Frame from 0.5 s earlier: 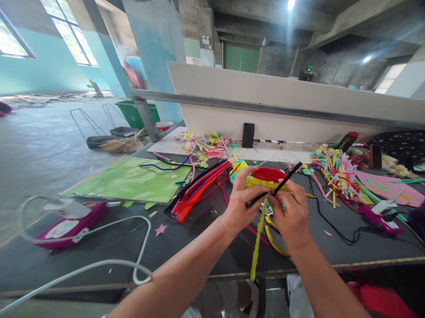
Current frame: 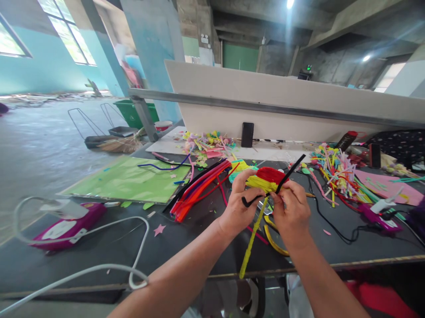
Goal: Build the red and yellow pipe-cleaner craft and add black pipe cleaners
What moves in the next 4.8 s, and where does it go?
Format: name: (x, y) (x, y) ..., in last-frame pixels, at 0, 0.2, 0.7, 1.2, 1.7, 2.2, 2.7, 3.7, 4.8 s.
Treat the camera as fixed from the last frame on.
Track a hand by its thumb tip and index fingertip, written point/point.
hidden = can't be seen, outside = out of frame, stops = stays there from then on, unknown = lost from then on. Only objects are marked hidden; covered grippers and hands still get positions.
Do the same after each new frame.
black pipe cleaner: (275, 192) (274, 193) (271, 194) (268, 195) (263, 194) (263, 195) (263, 195) (271, 195) (267, 194)
right hand: (276, 194)/(276, 196) (275, 195)/(276, 197) (275, 195)/(276, 197) (273, 194)/(274, 194) (268, 198)/(268, 196) (266, 201)/(265, 196) (266, 202)/(260, 198) (275, 197)/(273, 196) (280, 194)/(280, 194)

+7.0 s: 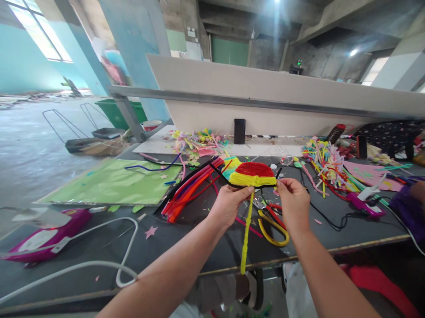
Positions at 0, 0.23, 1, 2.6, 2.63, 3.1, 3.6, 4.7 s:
red and yellow pipe-cleaner craft: (254, 176) (251, 173) (251, 173) (252, 172) (252, 172) (257, 174) (269, 174) (266, 176)
black pipe cleaner: (256, 187) (254, 184) (253, 184) (258, 182) (259, 183) (262, 185) (272, 185) (271, 187)
left hand: (254, 189)/(253, 183) (252, 187)/(251, 181) (251, 187)/(250, 180) (250, 185)/(252, 182) (251, 186)/(253, 183) (250, 185)/(254, 182) (243, 179)/(242, 176) (246, 181)/(246, 183)
right hand: (278, 180)/(279, 182) (277, 182)/(272, 181) (272, 190)/(272, 187) (262, 196)/(260, 188) (260, 197)/(258, 188) (255, 190)/(256, 184) (265, 188)/(266, 193) (265, 190)/(262, 198)

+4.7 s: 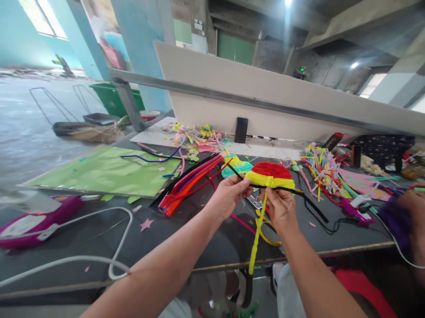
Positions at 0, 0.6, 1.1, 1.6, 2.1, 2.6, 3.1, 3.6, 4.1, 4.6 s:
red and yellow pipe-cleaner craft: (270, 177) (272, 190) (270, 193) (270, 193) (263, 197) (268, 194) (266, 194) (254, 170) (258, 174) (275, 171)
black pipe cleaner: (275, 188) (271, 203) (270, 205) (269, 205) (264, 209) (268, 207) (264, 206) (263, 179) (265, 183) (282, 180)
left hand: (251, 180)/(250, 182) (256, 185)/(253, 190) (265, 201)/(262, 203) (264, 197)/(262, 199) (255, 185)/(252, 188) (264, 203)/(264, 198) (264, 202)/(263, 201) (249, 179)/(248, 184) (252, 183)/(252, 186) (235, 171)/(234, 167)
right hand: (268, 191)/(264, 198) (285, 190)/(275, 185) (274, 197)/(268, 187) (274, 197)/(268, 188) (268, 200)/(261, 194) (272, 196)/(266, 192) (267, 200)/(275, 175) (275, 185)/(277, 182) (257, 187)/(258, 189) (275, 183)/(276, 189)

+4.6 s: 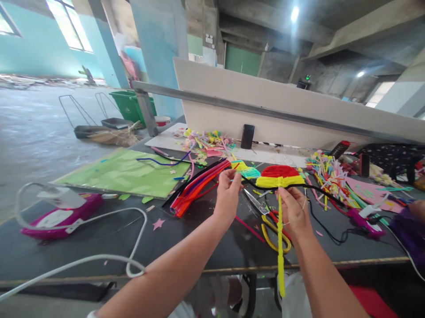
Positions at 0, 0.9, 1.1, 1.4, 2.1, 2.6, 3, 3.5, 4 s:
red and yellow pipe-cleaner craft: (280, 178) (284, 180) (282, 180) (280, 180) (276, 181) (280, 181) (281, 181) (274, 183) (279, 187)
black pipe cleaner: (287, 186) (290, 190) (288, 190) (286, 189) (282, 190) (286, 189) (287, 190) (280, 193) (285, 198)
left hand: (242, 176)/(241, 173) (257, 191)/(261, 191) (257, 191)/(259, 191) (256, 190)/(259, 191) (258, 192)/(253, 184) (260, 193)/(256, 180) (261, 190)/(258, 187) (259, 189)/(260, 194) (264, 194)/(264, 196)
right hand: (281, 189)/(281, 194) (283, 191)/(284, 196) (282, 191)/(282, 196) (280, 191)/(281, 197) (276, 192)/(277, 197) (279, 190)/(281, 199) (279, 191)/(279, 196) (273, 195)/(271, 194) (269, 194)/(269, 202)

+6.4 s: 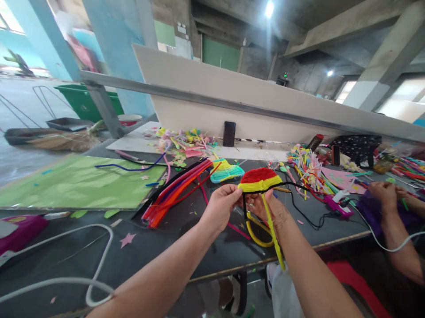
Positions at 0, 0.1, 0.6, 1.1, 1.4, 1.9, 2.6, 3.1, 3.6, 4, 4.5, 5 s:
red and yellow pipe-cleaner craft: (260, 181) (260, 180) (254, 181) (256, 181) (256, 181) (255, 182) (255, 183) (254, 182) stops
black pipe cleaner: (267, 190) (266, 190) (261, 190) (262, 190) (262, 191) (262, 191) (261, 191) (261, 191) (260, 190) (258, 190) (254, 190) (255, 194)
left hand: (244, 189)/(242, 195) (243, 188)/(241, 194) (240, 187)/(237, 191) (240, 191)/(238, 189) (240, 190)/(238, 189) (238, 189)/(237, 188) (239, 187)/(237, 189) (240, 189)/(239, 188) (239, 186)/(240, 184) (236, 184)/(237, 181) (235, 183)/(235, 181) (232, 184)/(232, 181)
right hand: (269, 190)/(249, 194) (270, 185)/(252, 190) (273, 186)/(273, 184) (273, 184)/(273, 185) (272, 184)/(273, 185) (272, 185)/(274, 186) (271, 185)/(273, 186) (271, 185)/(273, 187) (275, 183)/(272, 186) (273, 186)/(272, 186) (274, 187)/(267, 185) (276, 194)/(269, 187)

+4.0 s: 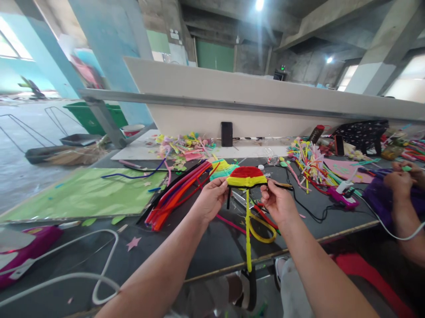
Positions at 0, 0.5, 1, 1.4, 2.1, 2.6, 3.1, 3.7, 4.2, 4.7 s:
red and yellow pipe-cleaner craft: (247, 178) (245, 177) (246, 179) (245, 176) (255, 184) (253, 185) (261, 180) (262, 178) (255, 181) (260, 182)
black pipe cleaner: (254, 186) (250, 187) (250, 191) (251, 186) (262, 195) (260, 195) (267, 189) (268, 188) (262, 191) (267, 191)
left hand: (231, 182)/(233, 179) (229, 182)/(230, 180) (227, 183)/(227, 180) (227, 183)/(227, 179) (231, 184)/(235, 185) (231, 184)/(234, 186) (233, 188)/(233, 186) (241, 199)/(242, 189) (238, 197)/(240, 197) (236, 187)/(236, 188)
right hand: (269, 181)/(268, 181) (269, 182)/(263, 181) (271, 189)/(265, 183) (288, 182)/(270, 175) (253, 195)/(249, 195) (251, 195)/(245, 198) (258, 187)/(255, 189) (259, 184)/(255, 187) (251, 188)/(248, 189) (257, 185)/(250, 184)

